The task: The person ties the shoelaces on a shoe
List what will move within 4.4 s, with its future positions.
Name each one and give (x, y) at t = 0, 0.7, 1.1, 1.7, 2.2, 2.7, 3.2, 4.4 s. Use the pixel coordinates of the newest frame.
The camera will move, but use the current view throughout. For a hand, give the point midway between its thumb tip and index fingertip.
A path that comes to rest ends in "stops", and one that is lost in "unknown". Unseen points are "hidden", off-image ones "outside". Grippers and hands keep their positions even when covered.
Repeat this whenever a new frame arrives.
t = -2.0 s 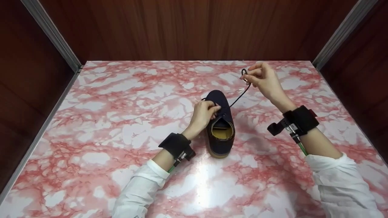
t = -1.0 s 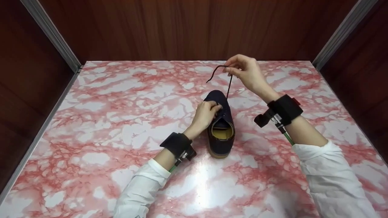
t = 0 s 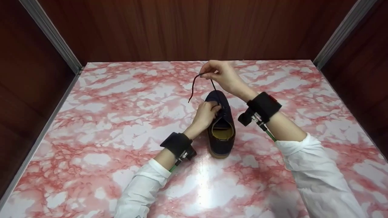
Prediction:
dark shoelace: (216, 91) (183, 101) (192, 108) (217, 106) (219, 105) (218, 105) (218, 106) (211, 107)
left hand: (222, 107) (223, 105) (222, 104) (223, 107) (225, 105) (226, 106) (223, 106) (208, 102)
right hand: (205, 73) (188, 96) (189, 99) (213, 82) (223, 99) (222, 99) (221, 99) (224, 102)

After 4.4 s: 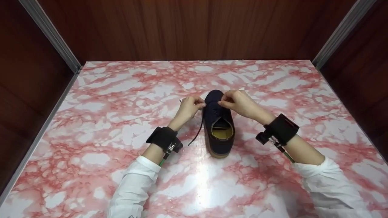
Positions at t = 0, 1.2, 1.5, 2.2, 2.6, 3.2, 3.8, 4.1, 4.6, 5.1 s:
dark shoelace: (211, 107) (214, 109) (219, 110) (219, 113) (219, 116) (220, 115) (221, 115) (224, 110) (220, 115) (219, 114)
left hand: (208, 102) (214, 102) (220, 112) (235, 126) (242, 135) (246, 137) (247, 143) (240, 122) (215, 102) (214, 105)

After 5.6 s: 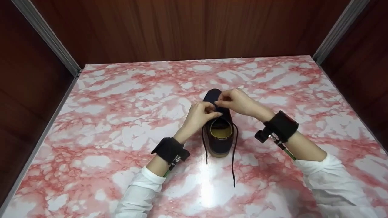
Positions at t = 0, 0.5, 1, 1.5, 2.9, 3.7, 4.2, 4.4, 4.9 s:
right hand: (221, 102) (219, 101) (221, 96) (229, 91) (237, 108) (238, 121) (239, 121) (240, 118) (238, 109)

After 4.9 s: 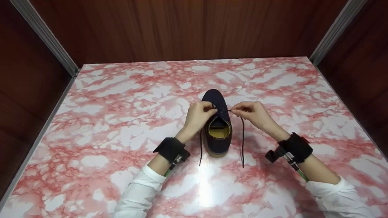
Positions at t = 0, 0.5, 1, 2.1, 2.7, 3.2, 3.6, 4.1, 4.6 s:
right hand: (236, 110) (231, 112) (225, 109) (222, 109) (223, 109) (226, 103) (226, 95) (221, 99) (219, 103)

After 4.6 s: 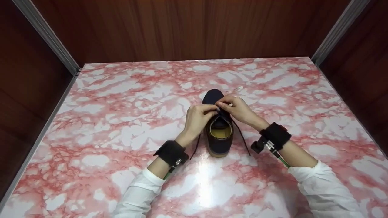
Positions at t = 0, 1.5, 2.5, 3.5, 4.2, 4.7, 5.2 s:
left hand: (221, 108) (220, 106) (210, 105) (205, 108) (204, 111) (203, 116) (202, 123)
right hand: (221, 103) (224, 102) (233, 100) (233, 97) (237, 100) (240, 103) (243, 106)

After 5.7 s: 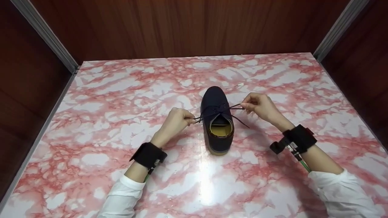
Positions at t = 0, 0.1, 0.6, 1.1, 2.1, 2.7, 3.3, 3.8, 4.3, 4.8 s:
left hand: (198, 118) (198, 119) (197, 120) (196, 121) (195, 121) (194, 121) (194, 121) (195, 121) (197, 117) (212, 104)
right hand: (246, 103) (246, 103) (249, 102) (252, 99) (253, 98) (252, 99) (253, 100) (253, 100) (251, 99) (245, 97)

